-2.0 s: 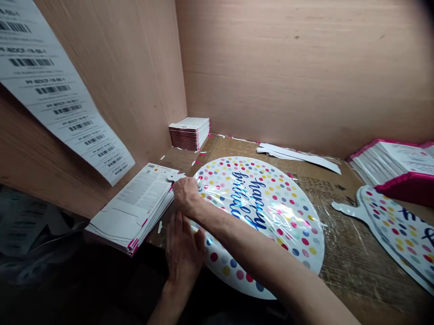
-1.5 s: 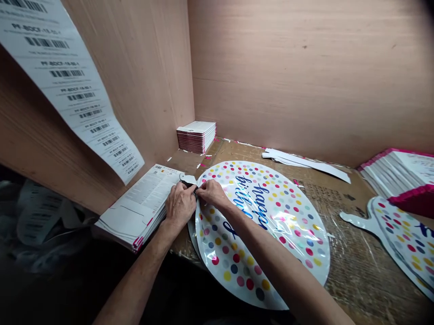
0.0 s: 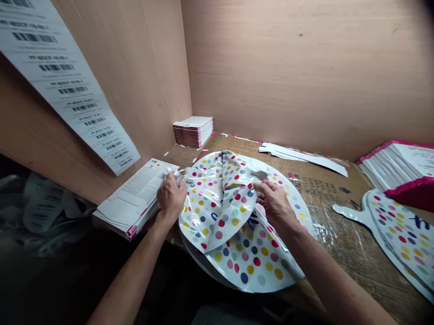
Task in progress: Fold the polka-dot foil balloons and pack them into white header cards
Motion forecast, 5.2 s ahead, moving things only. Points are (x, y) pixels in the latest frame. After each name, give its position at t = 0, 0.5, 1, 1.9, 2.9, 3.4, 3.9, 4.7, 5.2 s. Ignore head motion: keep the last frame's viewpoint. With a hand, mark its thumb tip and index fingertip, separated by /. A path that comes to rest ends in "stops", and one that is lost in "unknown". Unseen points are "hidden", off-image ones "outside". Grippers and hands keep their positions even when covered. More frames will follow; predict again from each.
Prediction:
polka-dot foil birthday balloon: (241, 217) (257, 219) (266, 219) (261, 226) (288, 218) (263, 226) (271, 177) (260, 174) (305, 169)
left hand: (188, 179)/(188, 177) outside (253, 167)/(249, 163) (229, 281)/(237, 253) (293, 246)/(261, 236) (282, 205)/(275, 185) (246, 180)/(242, 184) (249, 184)/(242, 172) (254, 183)/(241, 173)
right hand: (251, 183)/(257, 187) (270, 186)/(278, 195) unknown

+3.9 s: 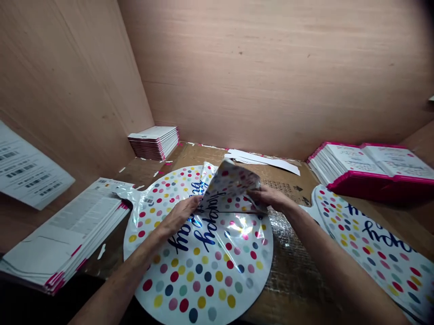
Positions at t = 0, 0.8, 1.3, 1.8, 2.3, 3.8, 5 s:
polka-dot foil birthday balloon: (232, 188) (224, 185) (264, 176) (219, 236) (207, 227) (215, 218) (214, 279)
left hand: (204, 196)/(204, 198) (213, 198)/(207, 185) (216, 196)/(206, 186) (216, 237)/(211, 233) (184, 243)/(189, 228) (203, 223)/(197, 216) (91, 247)/(99, 248)
right hand: (249, 193)/(248, 200) (238, 205)/(232, 198) (294, 194)/(289, 186) (216, 296)/(211, 254) (227, 227)/(224, 231) (220, 209)/(229, 207) (211, 254)/(223, 259)

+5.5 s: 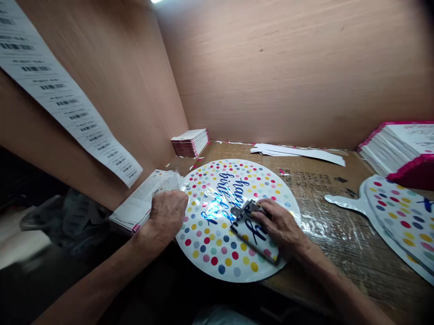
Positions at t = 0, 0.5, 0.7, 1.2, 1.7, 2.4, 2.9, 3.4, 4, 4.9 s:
polka-dot foil birthday balloon: (255, 230) (279, 209) (290, 210) (275, 223) (308, 220) (247, 246) (259, 233) (246, 239) (242, 217) (225, 222)
white header card sleeve: (159, 205) (182, 210) (191, 213) (222, 213) (227, 219) (230, 207) (231, 204) (228, 189) (228, 176) (223, 186)
right hand: (255, 210)/(259, 215) (275, 196)/(284, 202) (285, 196)/(299, 203) (286, 207)/(288, 213) (310, 208)/(323, 218) (250, 223)/(259, 234) (268, 213)/(271, 220) (248, 216)/(252, 208) (251, 200)/(253, 198) (228, 228)/(218, 204)

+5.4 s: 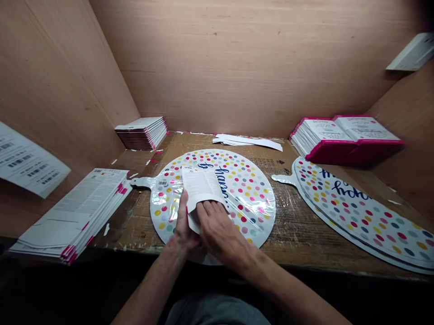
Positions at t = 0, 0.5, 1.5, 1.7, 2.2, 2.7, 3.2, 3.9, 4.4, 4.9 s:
polka-dot foil birthday balloon: (220, 194) (220, 194) (220, 194) (220, 194) (220, 194) (220, 194) (220, 194) (220, 194) (199, 190) (197, 196)
white header card sleeve: (202, 191) (234, 221) (235, 226) (236, 224) (240, 216) (241, 213) (222, 198) (146, 136) (139, 122) (139, 122)
left hand: (192, 191)/(214, 198) (231, 222)/(233, 208) (238, 246)/(237, 230) (238, 282)/(238, 261) (232, 255)/(232, 251) (236, 234)/(229, 229) (224, 218)/(219, 218) (129, 139)/(127, 144) (157, 207)/(149, 220) (148, 201)/(146, 210)
right hand: (199, 233)/(194, 217) (243, 240)/(239, 238) (261, 270)/(249, 256) (255, 271)/(247, 255) (259, 258)/(250, 253) (253, 256)/(252, 237) (224, 230)/(225, 222) unknown

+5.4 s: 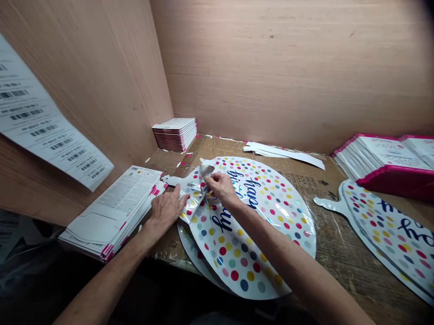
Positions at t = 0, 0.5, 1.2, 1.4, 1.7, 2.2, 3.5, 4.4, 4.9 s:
polka-dot foil birthday balloon: (250, 221) (259, 222) (261, 213) (258, 219) (268, 220) (272, 219) (266, 176) (249, 176) (283, 168)
left hand: (188, 194)/(181, 191) outside (284, 249)/(259, 218) (261, 244)/(242, 225) (260, 254)/(251, 265) (272, 244)/(244, 254) (240, 186)/(244, 196) (237, 192)/(228, 180) (245, 197)/(227, 178)
right hand: (206, 179)/(206, 187) (223, 168)/(225, 174) (282, 178)/(279, 167) (252, 185)/(250, 178) (270, 202)/(263, 195) (291, 254)/(284, 242) unknown

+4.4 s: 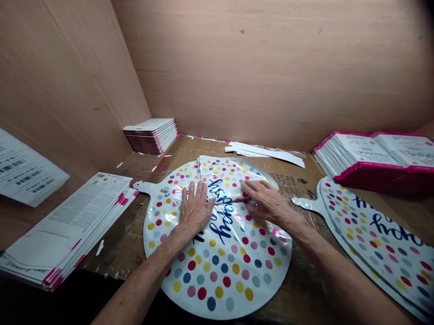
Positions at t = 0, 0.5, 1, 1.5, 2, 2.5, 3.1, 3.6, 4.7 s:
polka-dot foil birthday balloon: (227, 181) (263, 170) (238, 240) (208, 243) (206, 214) (211, 239) (227, 217) (220, 225) (231, 259)
white header card sleeve: (68, 224) (68, 224) (68, 224) (68, 224) (68, 224) (68, 224) (68, 224) (68, 224) (152, 213)
left hand: (213, 198)/(205, 186) (220, 204)/(204, 183) (224, 220)/(220, 217) (173, 244)/(192, 231) (190, 213)/(187, 209) (192, 231)/(208, 222) (212, 212)/(208, 214) (207, 213)/(200, 207) (167, 219)/(164, 223)
right hand: (248, 197)/(243, 185) (292, 183)/(284, 177) (226, 278)/(221, 237) (229, 253)/(220, 246) (221, 220)/(222, 208) (222, 270)/(207, 262) (241, 211)/(245, 210) (217, 210)/(218, 207) (225, 232)/(231, 238)

